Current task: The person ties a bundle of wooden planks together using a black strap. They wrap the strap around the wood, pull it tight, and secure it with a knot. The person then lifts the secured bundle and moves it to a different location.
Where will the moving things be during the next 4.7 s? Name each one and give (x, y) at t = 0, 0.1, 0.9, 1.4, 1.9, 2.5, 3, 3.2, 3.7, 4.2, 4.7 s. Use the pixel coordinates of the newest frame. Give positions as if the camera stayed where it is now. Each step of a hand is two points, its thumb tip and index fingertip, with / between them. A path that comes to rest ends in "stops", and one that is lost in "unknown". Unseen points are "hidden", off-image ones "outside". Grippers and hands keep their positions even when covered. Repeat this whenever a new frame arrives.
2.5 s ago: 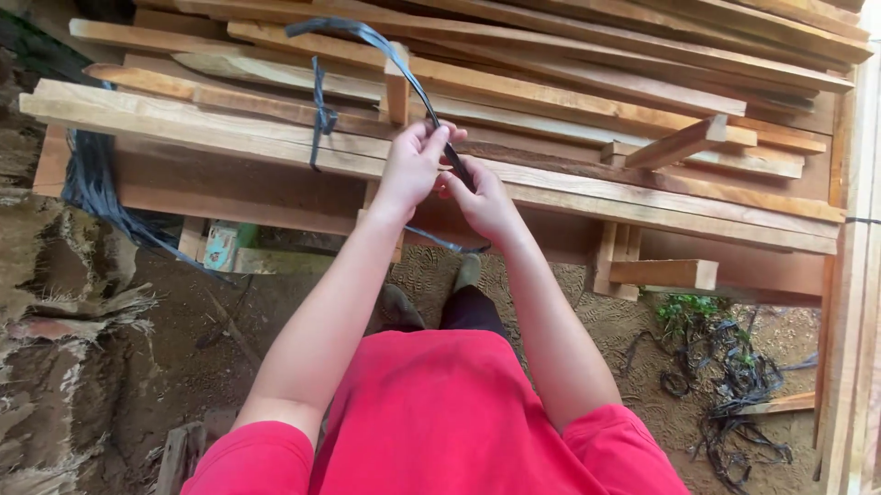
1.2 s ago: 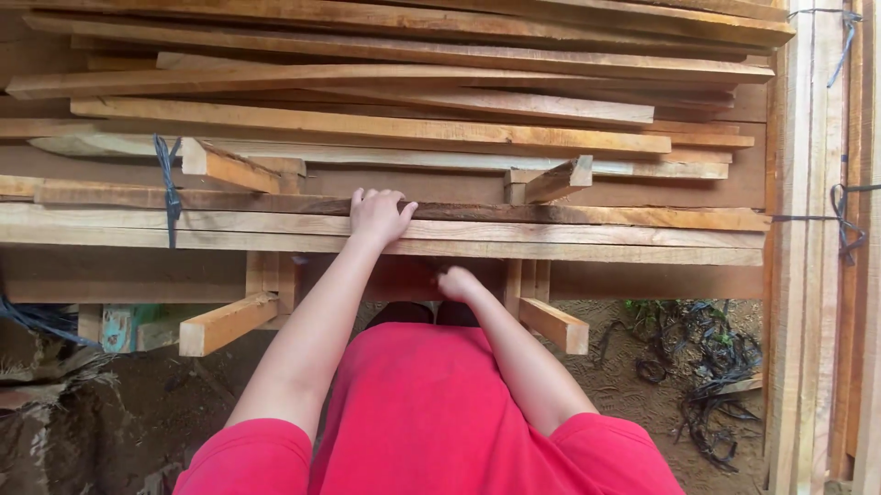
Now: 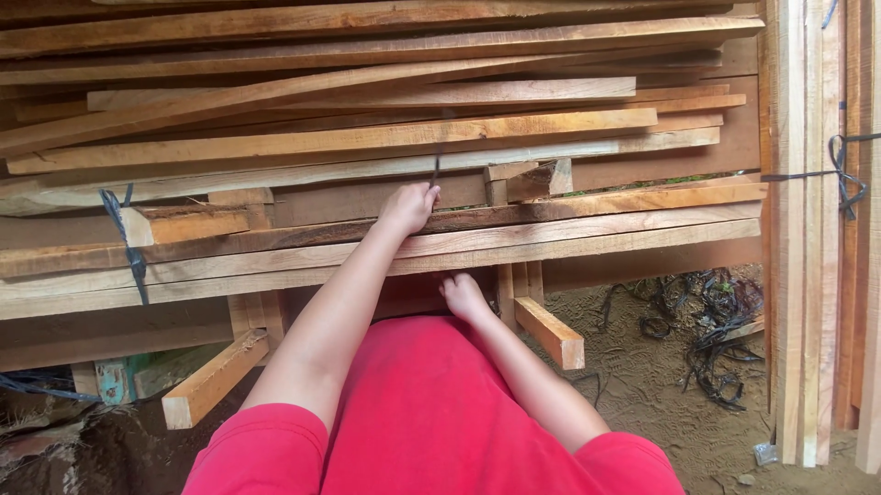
black strap: (436, 172) (438, 174) (436, 178) (445, 220) (449, 233) (437, 190) (433, 181) (431, 183) (427, 178) (454, 176) (449, 186)
left hand: (436, 191)/(433, 206) (436, 194)/(431, 208) (438, 190)/(431, 203) (440, 210)/(436, 220) (437, 204)/(438, 215) (443, 203)/(442, 220) (432, 195)/(437, 213) (433, 196)/(436, 215) (437, 188)/(434, 190) (427, 183)/(421, 199) (424, 185)/(426, 202)
right hand: (442, 284)/(446, 294) (442, 281)/(442, 293) (449, 235)/(442, 257) (460, 218)/(448, 237) (461, 198)/(435, 212) (440, 157)/(433, 151) (433, 218)/(432, 209) (437, 218)/(434, 215) (435, 205)/(435, 202) (454, 187)/(442, 183) (448, 163)/(442, 163)

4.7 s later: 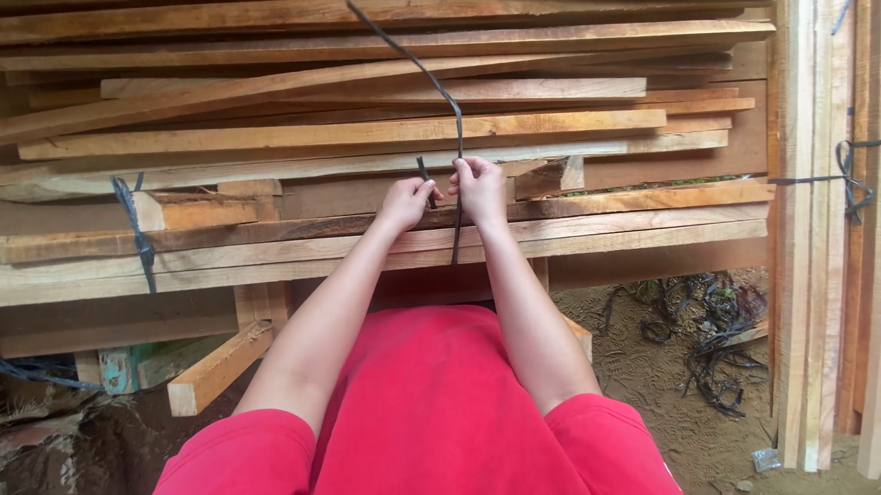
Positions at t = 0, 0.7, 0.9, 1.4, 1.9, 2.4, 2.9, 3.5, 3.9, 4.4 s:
black strap: (458, 186) (447, 167) (450, 164) (459, 164) (444, 196) (465, 187) (461, 183) (440, 162) (438, 161) (446, 163)
left hand: (433, 184)/(435, 201) (418, 193)/(415, 211) (420, 190)/(417, 207) (427, 190)/(419, 202) (426, 186)/(418, 201) (446, 182)/(437, 196) (446, 181)/(437, 195) (449, 169)/(450, 183) (445, 169)/(448, 185) (456, 178)/(454, 190)
right hand: (459, 162)/(452, 162) (450, 174)/(450, 173) (452, 173)/(452, 171) (455, 169)/(454, 170) (449, 211)/(450, 205) (464, 194)/(461, 195) (460, 193)/(461, 194) (441, 196)/(438, 194) (436, 198)/(433, 194) (437, 199)/(440, 208)

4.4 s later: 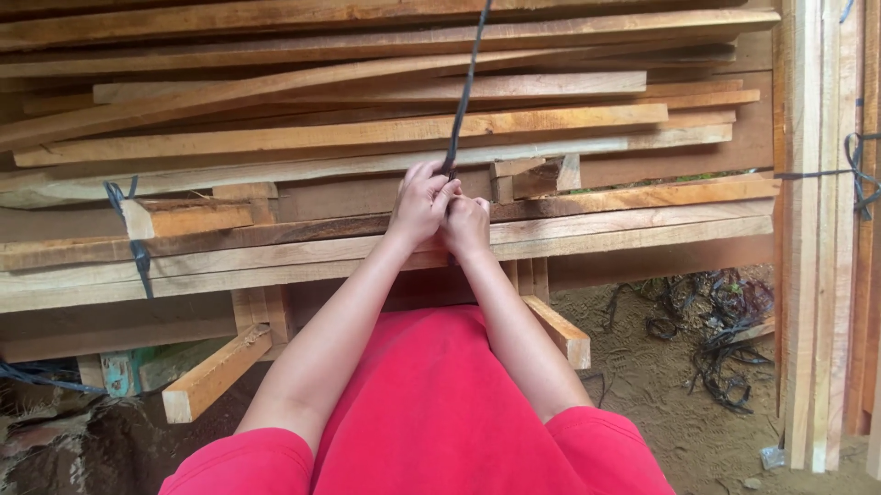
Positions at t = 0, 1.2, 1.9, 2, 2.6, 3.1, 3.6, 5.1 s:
black strap: (447, 168) (441, 193) (438, 196) (439, 195) (444, 202) (441, 203) (439, 213) (449, 214)
left hand: (458, 183)/(456, 195) (438, 197)/(440, 197) (427, 173)/(415, 172) (444, 189)/(439, 196) (438, 207)/(441, 203) (443, 211)/(441, 207) (446, 209)/(445, 205) (446, 195)/(447, 211)
right hand: (439, 203)/(442, 212) (451, 208)/(447, 201) (445, 199)/(438, 209) (447, 197)/(440, 211) (438, 207)/(451, 190) (449, 215)/(449, 216) (444, 226)/(439, 230) (445, 229)/(446, 244)

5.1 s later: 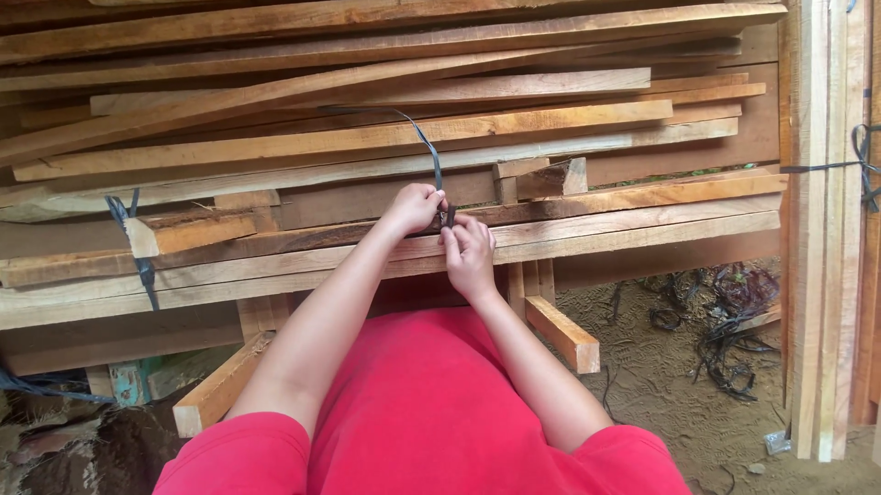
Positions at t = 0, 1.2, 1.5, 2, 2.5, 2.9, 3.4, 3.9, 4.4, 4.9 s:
black strap: (446, 214) (444, 209) (444, 199) (440, 197) (433, 217) (434, 197) (437, 195) (440, 187) (445, 195) (447, 199)
left hand: (442, 195)/(444, 211) (438, 193)/(437, 203) (437, 195)/(436, 204) (441, 197)/(433, 206) (429, 182)/(435, 192) (424, 170)/(429, 185) (423, 169)/(430, 178) (428, 200)/(440, 200) (422, 206)/(425, 204) (442, 202)/(444, 201)
right hand: (442, 230)/(443, 246) (449, 210)/(451, 215) (447, 192)/(452, 203) (443, 195)/(444, 216) (431, 247)/(434, 252) (436, 196)/(432, 193) (430, 206)/(434, 197) (437, 199)/(435, 208) (439, 200)/(437, 203) (441, 203)/(453, 195)

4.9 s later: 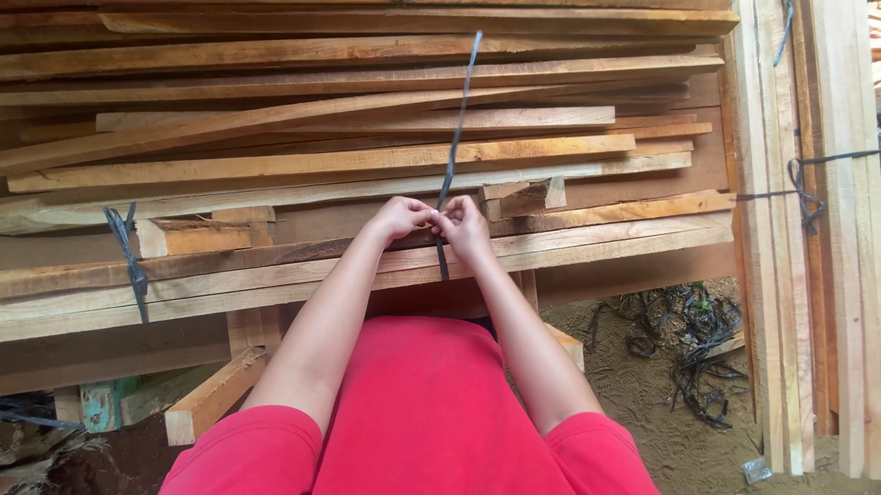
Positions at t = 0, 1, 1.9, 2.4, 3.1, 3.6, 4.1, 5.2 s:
black strap: (439, 213) (439, 219) (438, 221) (441, 219) (439, 230) (436, 240) (442, 231) (438, 225)
left hand: (433, 217)/(434, 216) (433, 218)/(432, 217) (430, 209)/(425, 207) (435, 208)/(435, 213) (435, 202)/(432, 203) (433, 191)/(430, 200) (442, 202)/(441, 206) (440, 202)/(426, 207)
right hand: (435, 216)/(445, 208) (440, 228)/(435, 230) (441, 222)/(432, 218) (446, 220)/(441, 217) (442, 254)/(447, 251) (431, 260)/(453, 262) (440, 250)/(440, 250) (452, 232)/(437, 239)

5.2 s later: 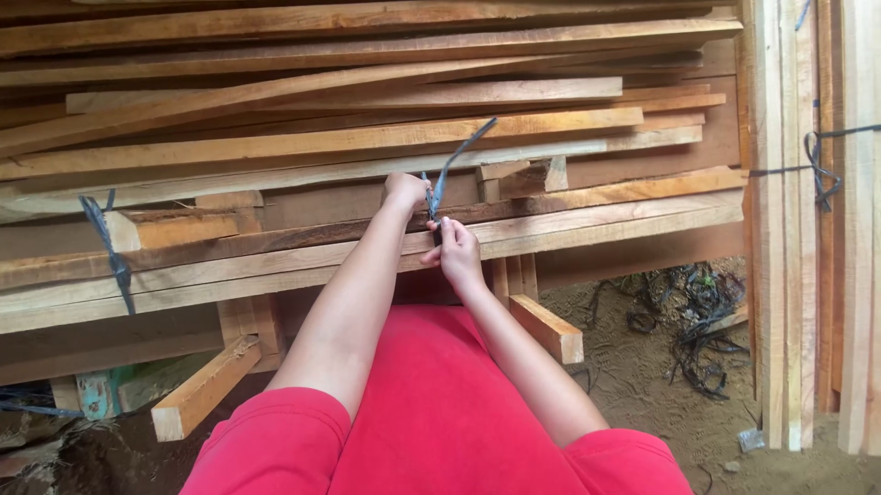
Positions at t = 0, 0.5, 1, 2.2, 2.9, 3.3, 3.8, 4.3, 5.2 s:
black strap: (434, 212) (435, 222) (430, 219) (447, 218) (464, 277) (468, 280) stops
bundle of wooden planks: (373, 249) (373, 249) (373, 249) (349, 256) (353, 301) (354, 303) (359, 303) (361, 305) (350, 296)
left hand: (435, 188)/(420, 193) (437, 188)/(422, 192) (358, 178)/(356, 179) (336, 239)/(326, 230) (342, 307)/(348, 263) (343, 314)/(345, 272) (347, 311)/(346, 269) (348, 312)/(345, 266) (360, 316)/(351, 272)
right hand: (447, 220)/(431, 228) (432, 236)/(434, 245) (428, 207)/(431, 201) (368, 260)/(399, 221) (396, 311)/(402, 262) (409, 311)/(405, 264) (410, 308)/(408, 263) (408, 310)/(406, 263) (412, 315)/(404, 268)

